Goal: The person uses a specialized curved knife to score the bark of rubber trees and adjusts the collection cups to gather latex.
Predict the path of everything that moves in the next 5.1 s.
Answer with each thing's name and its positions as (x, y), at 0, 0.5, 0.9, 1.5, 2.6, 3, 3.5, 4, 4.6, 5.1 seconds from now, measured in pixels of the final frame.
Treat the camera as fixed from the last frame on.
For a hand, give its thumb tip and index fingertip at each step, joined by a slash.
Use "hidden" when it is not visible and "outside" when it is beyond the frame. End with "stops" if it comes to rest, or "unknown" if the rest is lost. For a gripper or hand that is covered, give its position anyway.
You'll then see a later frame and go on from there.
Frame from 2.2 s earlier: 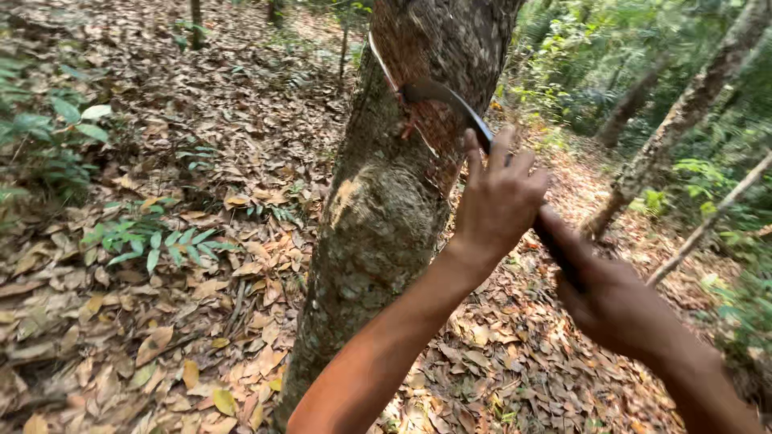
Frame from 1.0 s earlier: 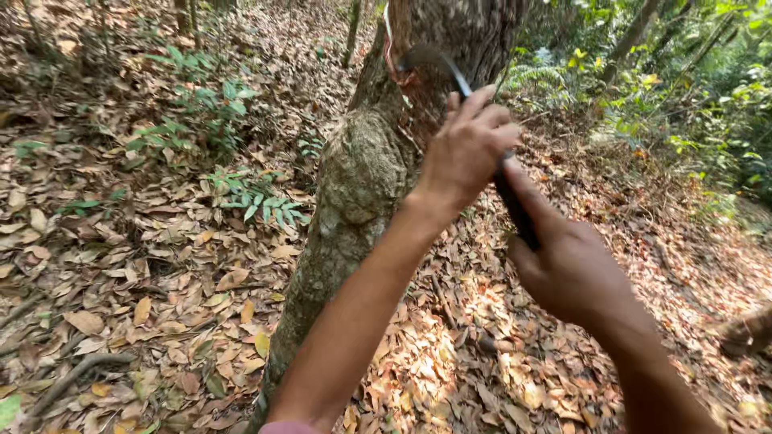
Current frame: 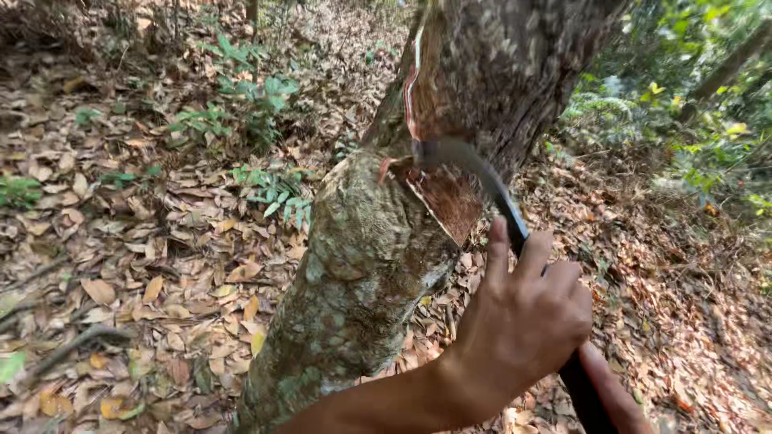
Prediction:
curved rubber tapping knife with black handle: (521, 244) (495, 229) (511, 235) (550, 251) (558, 256) (530, 264) (473, 263) (493, 251) (534, 248) (498, 251)
left hand: (568, 311)/(541, 301) (548, 270)/(531, 280) (562, 271)/(544, 282) (593, 273)/(581, 285) (415, 166)/(403, 152) (466, 281)/(457, 315) (504, 307)/(482, 292) (538, 274)/(514, 271) (626, 264)/(577, 260) (542, 264)/(530, 263)
right hand: (534, 367)/(552, 294) (538, 391)/(557, 327) (545, 378)/(560, 314) (573, 382)/(588, 321) (565, 400)/(583, 319) (547, 386)/(559, 313) (519, 356)/(507, 298) (537, 320)/(517, 291) (570, 325)/(539, 283) (549, 317)/(530, 295)

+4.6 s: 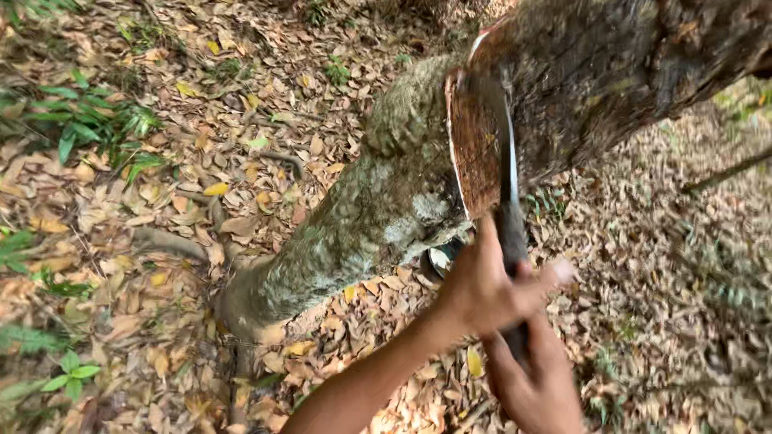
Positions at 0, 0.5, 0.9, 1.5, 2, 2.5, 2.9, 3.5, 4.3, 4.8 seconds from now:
curved rubber tapping knife with black handle: (509, 207) (495, 214) (483, 215) (501, 233) (485, 218) (524, 263) (488, 224) (516, 264) (498, 249) (513, 274)
left hand: (567, 269)/(532, 241) (518, 256)/(511, 248) (503, 252)/(494, 235) (528, 270)/(518, 248) (509, 249)/(498, 240) (553, 301)/(543, 297) (513, 254)/(500, 248) (539, 288)/(528, 282) (536, 270)/(519, 265) (552, 295)/(541, 295)
right hand: (489, 338)/(509, 287) (489, 331)/(498, 305) (468, 316)/(471, 301) (500, 335)/(500, 312) (477, 303)/(482, 280) (532, 375)/(537, 324) (481, 315)/(488, 277) (522, 349)/(523, 313) (510, 331)/(504, 300) (534, 349)/(525, 310)

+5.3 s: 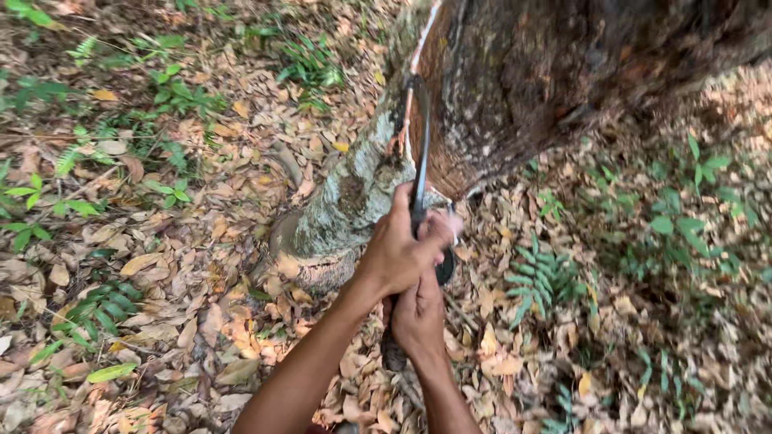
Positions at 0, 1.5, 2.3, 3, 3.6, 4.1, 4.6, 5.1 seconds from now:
curved rubber tapping knife with black handle: (417, 211) (469, 254) (458, 245) (489, 230) (476, 227) (483, 217) (479, 205) (501, 220)
left hand: (448, 220)/(428, 194) (505, 275)/(490, 266) (478, 262)/(456, 254) (526, 236)/(511, 234) (499, 235)/(472, 231) (517, 218)/(494, 219) (512, 209)/(488, 210) (525, 218)/(511, 218)
right hand: (409, 265)/(409, 245) (491, 316)/(476, 313) (453, 308)/(451, 282) (522, 273)/(504, 254) (492, 271)/(480, 255) (500, 254)/(491, 238) (504, 233)/(494, 237) (512, 240)/(506, 230)

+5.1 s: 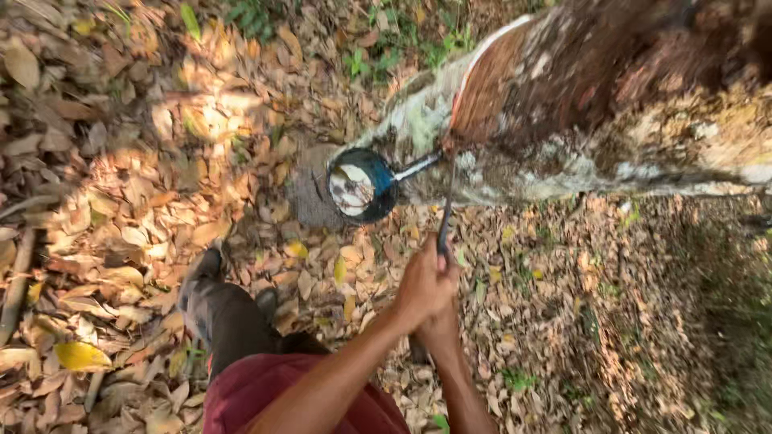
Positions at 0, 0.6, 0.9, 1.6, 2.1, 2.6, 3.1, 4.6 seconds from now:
curved rubber tapping knife with black handle: (443, 244) (455, 228) (450, 226) (446, 242) (434, 257) (477, 271) (454, 253) (461, 253)
left hand: (459, 257)/(452, 242) (463, 257)/(456, 227) (461, 257)/(452, 228) (451, 273)/(444, 251) (448, 283)/(439, 272) (421, 148)/(433, 143) (287, 166)/(280, 129) (364, 148)/(338, 117)
right hand: (417, 282)/(427, 273) (427, 284)/(421, 280) (422, 278)/(419, 279) (408, 291)/(408, 290) (406, 299)/(406, 295) (457, 326)/(475, 279) (438, 305)/(446, 265) (441, 308)/(455, 271)

